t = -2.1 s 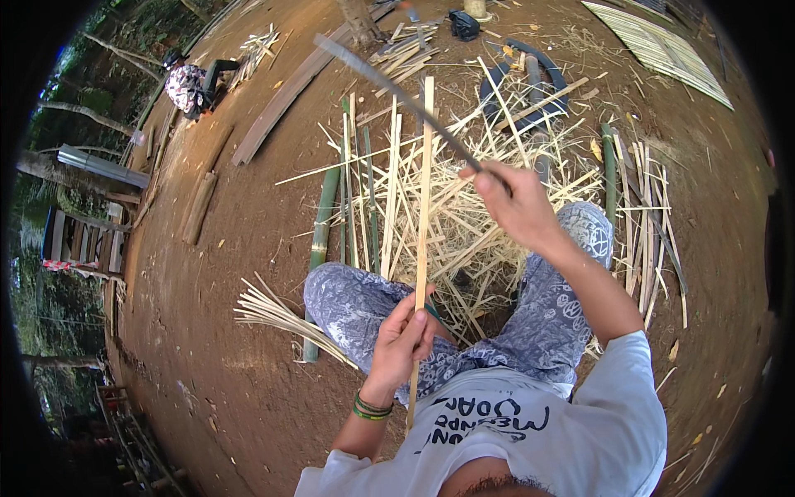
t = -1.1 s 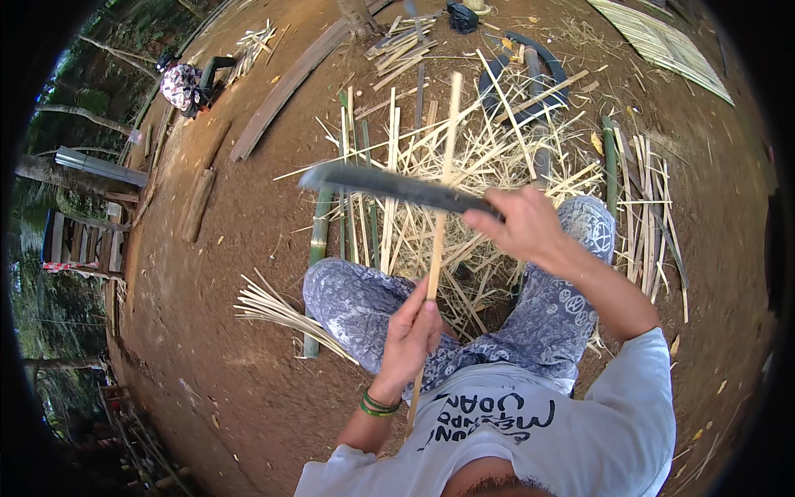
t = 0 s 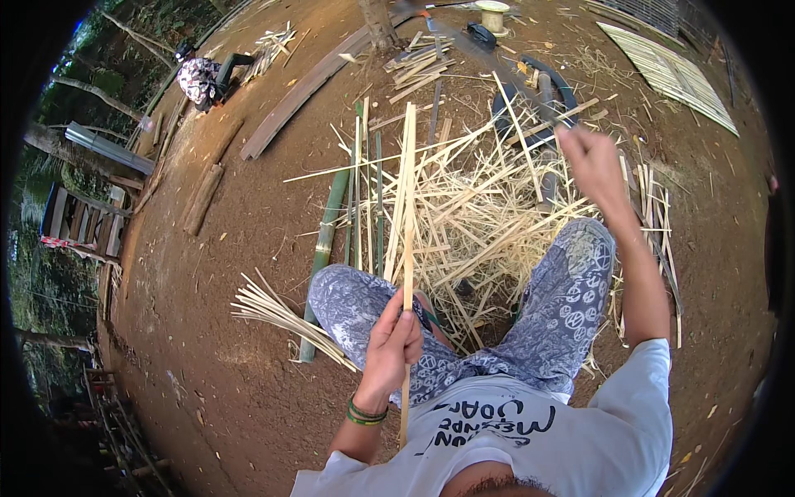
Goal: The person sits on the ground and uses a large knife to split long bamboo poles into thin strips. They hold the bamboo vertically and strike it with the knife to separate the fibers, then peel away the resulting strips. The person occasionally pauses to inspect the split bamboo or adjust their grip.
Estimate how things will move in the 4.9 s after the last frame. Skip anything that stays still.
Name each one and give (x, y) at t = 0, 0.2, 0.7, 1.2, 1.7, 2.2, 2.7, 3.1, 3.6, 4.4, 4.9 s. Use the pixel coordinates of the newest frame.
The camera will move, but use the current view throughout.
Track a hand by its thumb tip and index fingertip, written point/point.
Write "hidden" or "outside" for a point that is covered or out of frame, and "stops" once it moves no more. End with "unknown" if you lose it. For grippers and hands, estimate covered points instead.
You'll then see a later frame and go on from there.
machete with wooden handle: (515, 84) (425, 244) (421, 253) (430, 262) (474, 128) (420, 270) (451, 185) (457, 175) (437, 222) (438, 246) (550, 80)
thin bamboo strip: (409, 273) (442, 266) (444, 262) (446, 260) (421, 277) (443, 257) (450, 278) (446, 290) (436, 288) (439, 291) (421, 320)
left hand: (407, 313)/(406, 284) (436, 297)/(439, 265) (440, 276)/(456, 282) (442, 286)/(456, 294) (417, 305)/(420, 273) (438, 287)/(450, 298) (443, 316)/(446, 284) (430, 339)/(434, 304) (430, 325)/(432, 294) (429, 345)/(432, 309) (417, 355)/(414, 324)
right hand: (556, 130)/(562, 150) (465, 262)/(502, 248) (449, 275)/(487, 254) (459, 276)/(497, 248) (522, 171)/(539, 186) (452, 289)/(492, 265) (485, 215)/(520, 209) (497, 201)/(526, 199) (482, 249)/(514, 242) (477, 263)/(514, 243) (557, 134)/(559, 159)

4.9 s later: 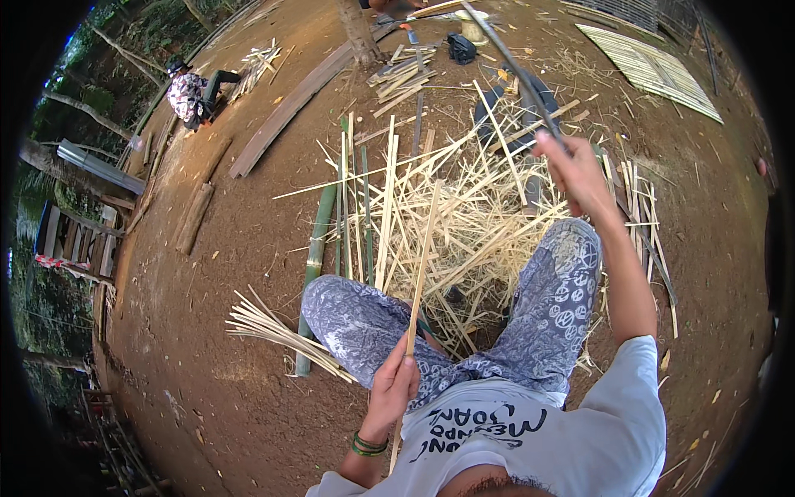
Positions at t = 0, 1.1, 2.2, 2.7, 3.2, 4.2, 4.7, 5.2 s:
machete with wooden handle: (528, 84) (469, 121) (450, 145) (410, 214) (412, 242) (412, 252) (427, 193) (409, 252)
thin bamboo strip: (412, 326) (439, 300) (404, 282) (420, 262) (423, 263) (420, 272) (418, 293) (417, 287)
left hand: (410, 360)/(406, 330) (431, 321)/(433, 308) (400, 265)/(406, 243) (395, 221)/(417, 202) (374, 222)/(418, 204) (369, 246)/(413, 223) (370, 275)/(421, 255) (418, 279)/(426, 254)
right hand: (537, 136)/(541, 161) (466, 197)/(469, 200) (468, 191)/(471, 179) (442, 239)/(447, 201) (437, 257)/(445, 203) (438, 265)/(442, 211) (458, 217)/(465, 191) (434, 265)/(442, 218)

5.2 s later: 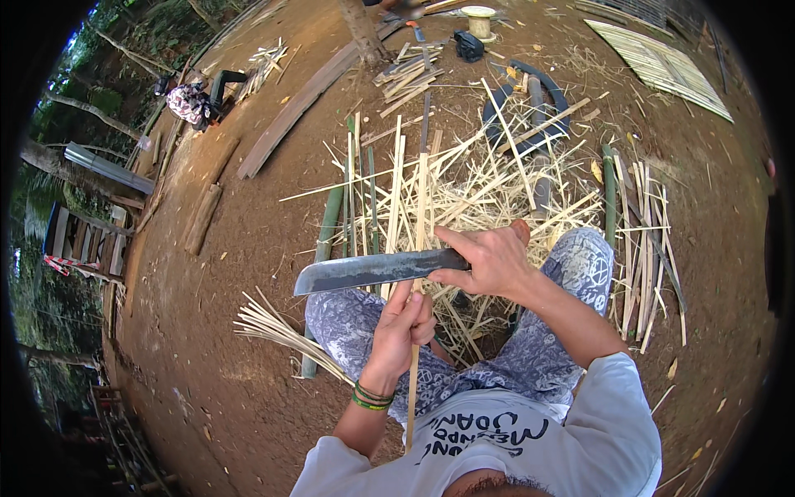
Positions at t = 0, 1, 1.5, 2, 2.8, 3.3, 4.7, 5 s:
machete with wooden handle: (407, 266) (403, 289) (402, 272) (400, 180) (416, 206) (424, 214) (557, 88) (527, 108)
thin bamboo strip: (416, 301) (416, 318) (418, 307) (416, 262) (434, 262) (436, 276) (435, 266) (440, 260)
left hand: (417, 293)/(425, 267) (415, 322)/(413, 288) (410, 297)/(418, 267) (405, 196)/(422, 187) (429, 207)/(436, 186) (433, 213)/(441, 192) (431, 256)/(440, 226) (438, 235)/(443, 210)
right hand: (433, 279)/(441, 230) (435, 306)/(439, 261) (434, 293)/(438, 244) (433, 198)/(443, 160) (443, 218)/(453, 193) (451, 225)/(461, 194) (578, 116)/(579, 135) (546, 141)/(545, 138)

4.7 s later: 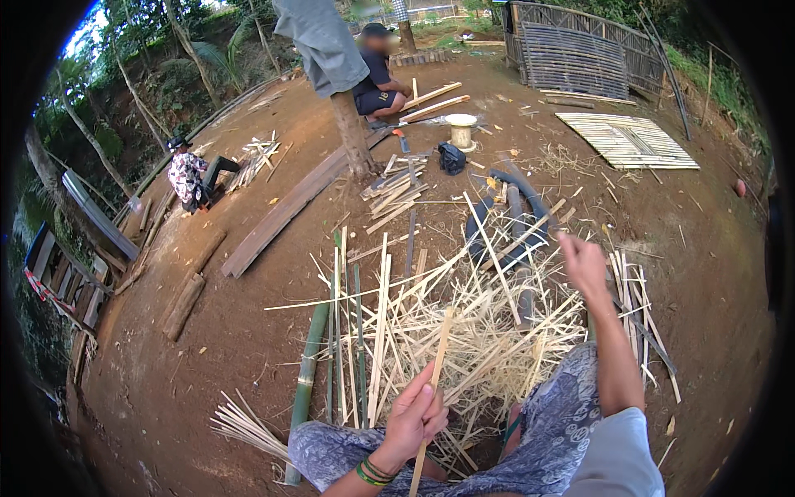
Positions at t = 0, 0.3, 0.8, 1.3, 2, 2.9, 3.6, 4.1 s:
machete with wooden handle: (540, 209) (514, 235) (452, 294) (453, 293) (461, 288) (458, 287) (465, 277) (517, 225)
thin bamboo strip: (431, 398) (433, 390) (444, 410) (442, 418) (444, 417) (446, 418) (447, 422) (439, 415)
left hand: (427, 389)/(434, 360) (431, 367)/(435, 342) (451, 370)/(454, 347) (454, 371)/(455, 348) (463, 371)/(466, 348) (467, 365)/(470, 343) (468, 359)/(473, 340) (452, 349)/(457, 332)
right hand: (560, 235)/(560, 251) (532, 267)/(530, 262) (473, 323)/(477, 308) (475, 327)/(479, 324) (498, 312)/(499, 306) (496, 306)/(501, 300) (498, 299)/(506, 292) (537, 253)/(545, 246)

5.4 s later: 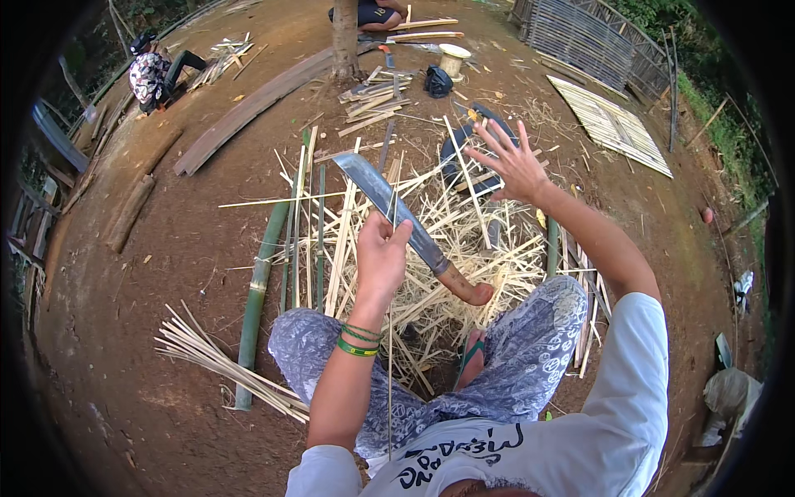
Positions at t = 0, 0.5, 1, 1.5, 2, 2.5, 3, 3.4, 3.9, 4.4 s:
machete with wooden handle: (416, 235) (419, 237) (422, 240) (425, 241) (417, 241) (419, 243) (416, 245) (417, 246) (432, 244) (438, 242)
thin bamboo strip: (391, 323) (393, 322) (396, 311) (398, 309) (394, 308) (391, 311) (391, 319) (391, 320) (402, 315) (406, 316)
left hand: (407, 222)/(403, 226) (414, 226)/(410, 230) (418, 228)/(412, 235) (420, 228)/(408, 240) (413, 229)/(405, 238) (409, 232)/(405, 235) (409, 234)/(405, 238) (409, 236)/(404, 239) (418, 231)/(410, 240) (430, 231)/(421, 240)
right hand: (495, 205)/(466, 148) (544, 90)/(540, 67) (543, 94)/(541, 66) (536, 111)/(538, 96) (450, 299)/(448, 258) (446, 303)/(460, 290) (448, 302)/(457, 289) (445, 302)/(457, 288) outside outside/(512, 16)

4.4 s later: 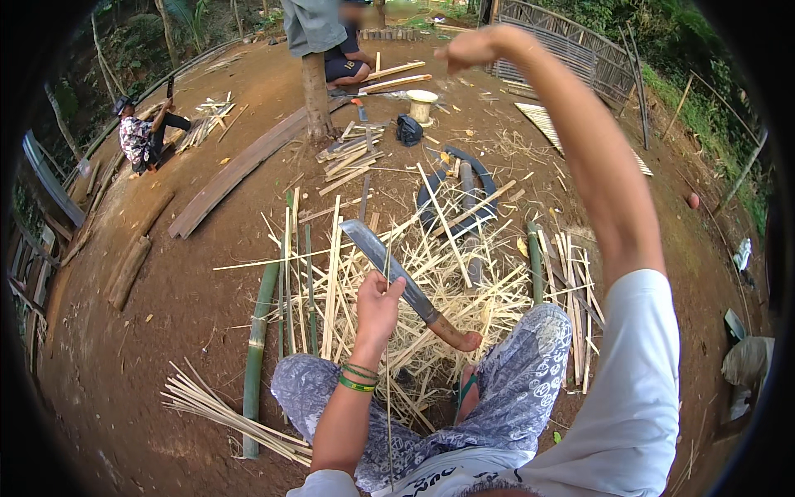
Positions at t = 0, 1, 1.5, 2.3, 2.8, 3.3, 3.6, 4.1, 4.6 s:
machete with wooden handle: (409, 290) (414, 288) (398, 285) (393, 277) (436, 251) (440, 241) (455, 229) (476, 220) (480, 218)
thin bamboo strip: (388, 360) (394, 371) (385, 367) (373, 363) (383, 373) (410, 371) (425, 349) (438, 336) (438, 342)
left hand: (400, 280)/(392, 289) (406, 276)/(396, 287) (394, 278)/(383, 291) (384, 276)/(378, 280) (396, 283)/(400, 297) (433, 300)/(441, 317) (439, 300)/(443, 319) (442, 306)/(447, 336) (441, 305)/(446, 330)
right hand: (426, 51)/(447, 62) (424, 55)/(435, 68) (410, 206)/(417, 185) (414, 326)/(416, 314) (423, 285)/(423, 278) (427, 284)/(430, 281) (439, 275)/(442, 275) (456, 261)/(459, 261) (458, 258)/(460, 258)

